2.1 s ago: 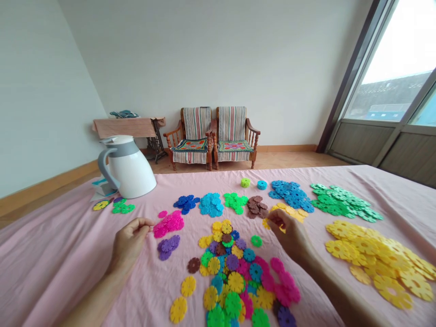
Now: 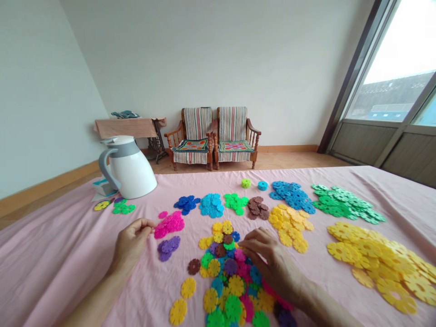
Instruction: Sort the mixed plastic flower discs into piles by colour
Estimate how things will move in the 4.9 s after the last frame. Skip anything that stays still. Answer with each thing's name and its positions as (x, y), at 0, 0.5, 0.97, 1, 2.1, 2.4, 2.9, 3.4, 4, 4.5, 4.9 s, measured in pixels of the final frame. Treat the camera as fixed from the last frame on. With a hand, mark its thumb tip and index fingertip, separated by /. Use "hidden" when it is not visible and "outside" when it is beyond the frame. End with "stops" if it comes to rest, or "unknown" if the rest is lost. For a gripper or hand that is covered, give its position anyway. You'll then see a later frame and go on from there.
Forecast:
yellow flower disc: hidden hidden (227, 228) (227, 228) (236, 236) (241, 252) (289, 222) hidden hidden hidden hidden
brown flower disc: hidden hidden hidden hidden hidden hidden (243, 246) (240, 243) (266, 212) hidden hidden
right hand: (247, 246)/(239, 248) (281, 220)/(275, 215) (231, 233)/(226, 230) (230, 232)/(225, 230) (241, 237)/(242, 238) (246, 250)/(244, 250) (282, 223)/(280, 224) (245, 247)/(241, 243) (265, 214)/(263, 215) (253, 213)/(250, 211) (248, 206)/(244, 200)

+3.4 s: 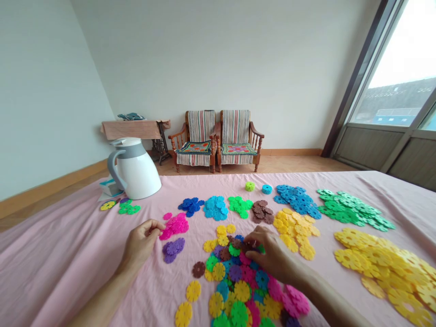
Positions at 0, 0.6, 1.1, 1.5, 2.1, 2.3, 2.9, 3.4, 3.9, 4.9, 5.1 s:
small green flower disc: (262, 247) (262, 247) (262, 247) (262, 247) (262, 247) (262, 247) (259, 234) (247, 213) hidden hidden hidden
brown flower disc: (245, 247) (270, 215) hidden hidden hidden hidden hidden hidden hidden hidden hidden
right hand: (250, 251)/(245, 247) (269, 218)/(267, 219) (258, 216)/(255, 215) (252, 210)/(248, 203) (257, 208)/(252, 207) (266, 233)/(264, 238) (261, 234)/(261, 234) (249, 214)/(246, 214) (235, 230)/(229, 226) (256, 226)/(250, 229) (232, 232)/(219, 228)

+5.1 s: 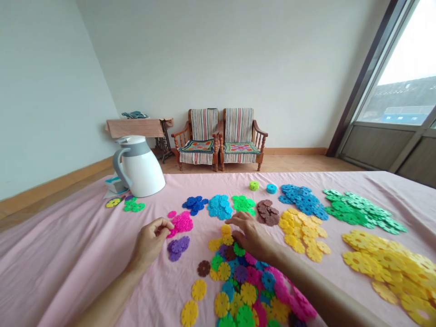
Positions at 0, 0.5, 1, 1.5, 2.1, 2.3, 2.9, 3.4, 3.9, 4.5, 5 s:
yellow flower disc: (228, 240) (228, 240) (228, 240) (228, 241) (247, 230) (283, 222) hidden hidden hidden hidden hidden
yellow flower disc: hidden hidden (226, 233) (226, 233) (226, 233) (226, 233) (226, 233) (226, 231) (257, 226) hidden hidden
left hand: (168, 230)/(172, 230) (169, 231)/(173, 231) (170, 229)/(173, 230) (169, 231)/(173, 231) (169, 231)/(173, 231) (170, 230)/(173, 231) (169, 230)/(173, 230) (170, 229)/(173, 230) (169, 230)/(173, 230) (200, 246)/(211, 245) (211, 253)/(218, 247)
right hand: (237, 231)/(224, 227) (239, 229)/(232, 229) (293, 226)/(290, 229) (235, 239)/(233, 238) (251, 229)/(250, 231) (282, 226)/(283, 231) (236, 230)/(229, 227) (232, 233)/(227, 231) (259, 223)/(259, 227) (285, 244)/(296, 260) (280, 251)/(289, 265)

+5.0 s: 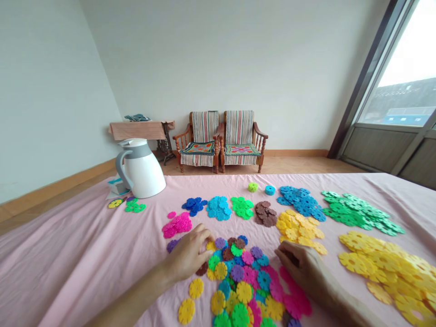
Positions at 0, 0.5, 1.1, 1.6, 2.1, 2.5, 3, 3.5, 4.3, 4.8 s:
purple flower disc: (220, 243) (221, 244) (205, 235) hidden hidden hidden hidden hidden hidden hidden
purple flower disc: (237, 273) (237, 273) (237, 273) (237, 273) (236, 272) (210, 251) (182, 246) hidden hidden hidden
heap of mixed flower discs: (243, 288) (243, 288) (243, 288) (243, 288) (243, 288) (243, 288) (243, 288) (250, 289) (239, 269) (253, 271)
left hand: (209, 253)/(215, 247) (219, 252)/(225, 244) (205, 246)/(210, 237) (206, 259)/(212, 252) (238, 287)/(247, 271) (207, 260)/(217, 254) (183, 258)/(195, 250) outside/(270, 299) outside (244, 278)/(254, 275)

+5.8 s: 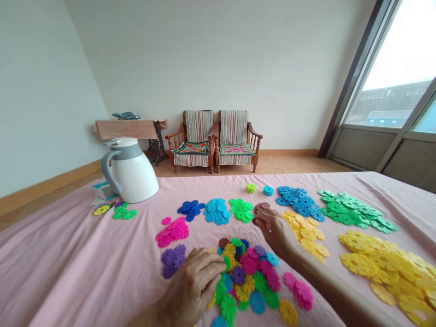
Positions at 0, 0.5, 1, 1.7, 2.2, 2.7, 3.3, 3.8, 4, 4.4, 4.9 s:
brown flower disc: (224, 243) (224, 243) (230, 239) (238, 234) (260, 219) hidden hidden hidden hidden hidden hidden
left hand: (219, 273)/(233, 273) (218, 274)/(233, 273) (194, 253)/(207, 253) (194, 251)/(204, 254) (195, 251)/(205, 255) (195, 252)/(205, 255) (195, 253)/(206, 257) stops
right hand: (258, 221)/(253, 226) (244, 225)/(239, 228) (225, 245)/(224, 244) (237, 230)/(238, 233) (259, 227)/(259, 230) (252, 274)/(244, 263) (265, 212)/(263, 212) (244, 246)/(238, 251) (243, 246)/(234, 246) (243, 256)/(236, 252) (243, 264)/(236, 252)

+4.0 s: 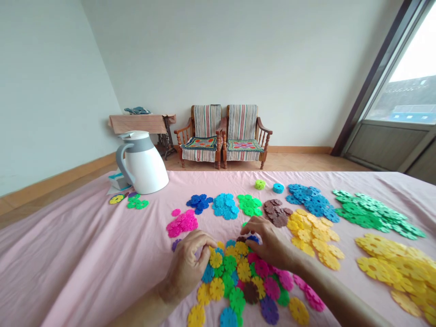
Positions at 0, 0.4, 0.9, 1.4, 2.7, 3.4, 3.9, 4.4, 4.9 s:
brown flower disc: (241, 239) (242, 240) (244, 242) (246, 244) (270, 192) stops
brown flower disc: (251, 292) (251, 292) (251, 292) (251, 292) hidden (285, 211) hidden hidden hidden
right hand: (252, 241)/(243, 240) (252, 250)/(245, 246) (252, 258)/(244, 246) (253, 243)/(251, 241) (265, 245)/(259, 249) (296, 209)/(288, 207) (293, 214)/(288, 219) (292, 219)/(292, 216) (294, 225)/(290, 219)

